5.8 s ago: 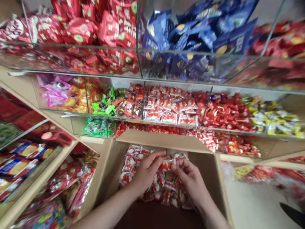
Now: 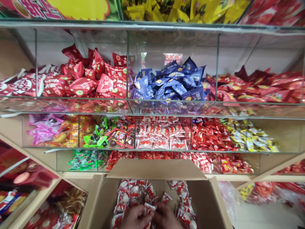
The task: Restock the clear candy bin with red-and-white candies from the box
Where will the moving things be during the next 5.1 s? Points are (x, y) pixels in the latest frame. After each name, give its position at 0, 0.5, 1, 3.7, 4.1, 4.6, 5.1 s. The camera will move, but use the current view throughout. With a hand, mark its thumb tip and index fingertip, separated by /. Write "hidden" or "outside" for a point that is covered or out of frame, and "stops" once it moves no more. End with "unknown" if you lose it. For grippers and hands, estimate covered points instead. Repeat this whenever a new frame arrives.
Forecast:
red-and-white wrapped candy: (149, 209) (154, 195) (154, 202) hidden hidden hidden hidden
left hand: (154, 214)/(154, 214) (153, 192)/(154, 193) (158, 202)/(158, 203) unknown
right hand: (150, 212)/(152, 214) (157, 207)/(159, 204) (162, 211)/(165, 212) (142, 134)/(144, 128) (144, 213)/(140, 213) (153, 220)/(146, 215) (157, 218)/(153, 217)

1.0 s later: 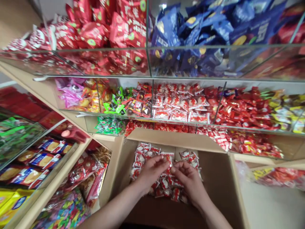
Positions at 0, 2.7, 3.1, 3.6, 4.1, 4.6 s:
right hand: (175, 168)/(177, 170) (158, 103)/(160, 97) (158, 167)/(154, 167) (164, 175)/(158, 171) (168, 174)/(164, 172) (186, 153)/(185, 154)

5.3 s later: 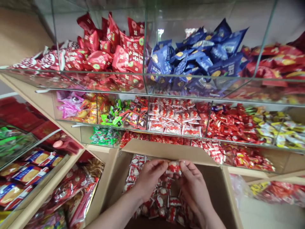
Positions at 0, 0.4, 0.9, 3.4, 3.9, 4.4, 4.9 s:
red-and-white wrapped candy: (173, 168) (167, 164) (165, 134) hidden hidden hidden hidden
red-and-white wrapped candy: hidden hidden hidden hidden hidden (161, 176) (174, 169)
left hand: (169, 164)/(171, 164) (163, 169)/(158, 170) (152, 168)/(156, 175) unknown
right hand: (181, 162)/(180, 164) (164, 184)/(166, 172) (171, 146)/(169, 139) unknown

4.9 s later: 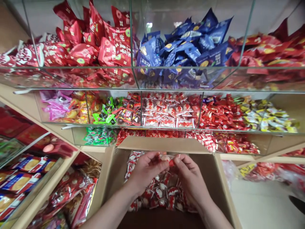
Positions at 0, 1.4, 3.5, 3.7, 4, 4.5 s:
red-and-white wrapped candy: hidden hidden hidden (158, 172) (158, 174) (169, 164)
left hand: (169, 162)/(167, 155) (156, 105)/(159, 104) (154, 183)/(158, 180) (156, 185)/(159, 173) (159, 176)/(158, 178) (164, 156)/(165, 160)
right hand: (177, 159)/(176, 161) (168, 105)/(169, 108) unknown

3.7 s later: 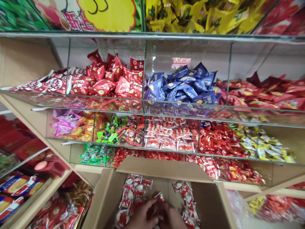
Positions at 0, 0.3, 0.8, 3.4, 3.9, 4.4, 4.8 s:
red-and-white wrapped candy: (159, 202) (159, 205) (172, 193) hidden hidden hidden hidden
left hand: (155, 221)/(159, 203) (160, 208)/(158, 211) (167, 183)/(167, 187) (147, 227)/(153, 219) unknown
right hand: (158, 223)/(156, 215) (159, 218)/(160, 211) (179, 189)/(178, 193) unknown

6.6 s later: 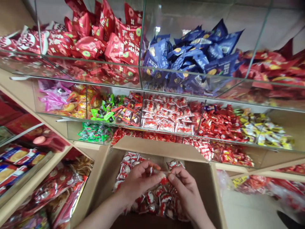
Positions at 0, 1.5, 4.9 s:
left hand: (163, 175)/(160, 170) (157, 105)/(160, 107) unknown
right hand: (170, 174)/(170, 176) (186, 110)/(181, 110) (147, 96)/(149, 97)

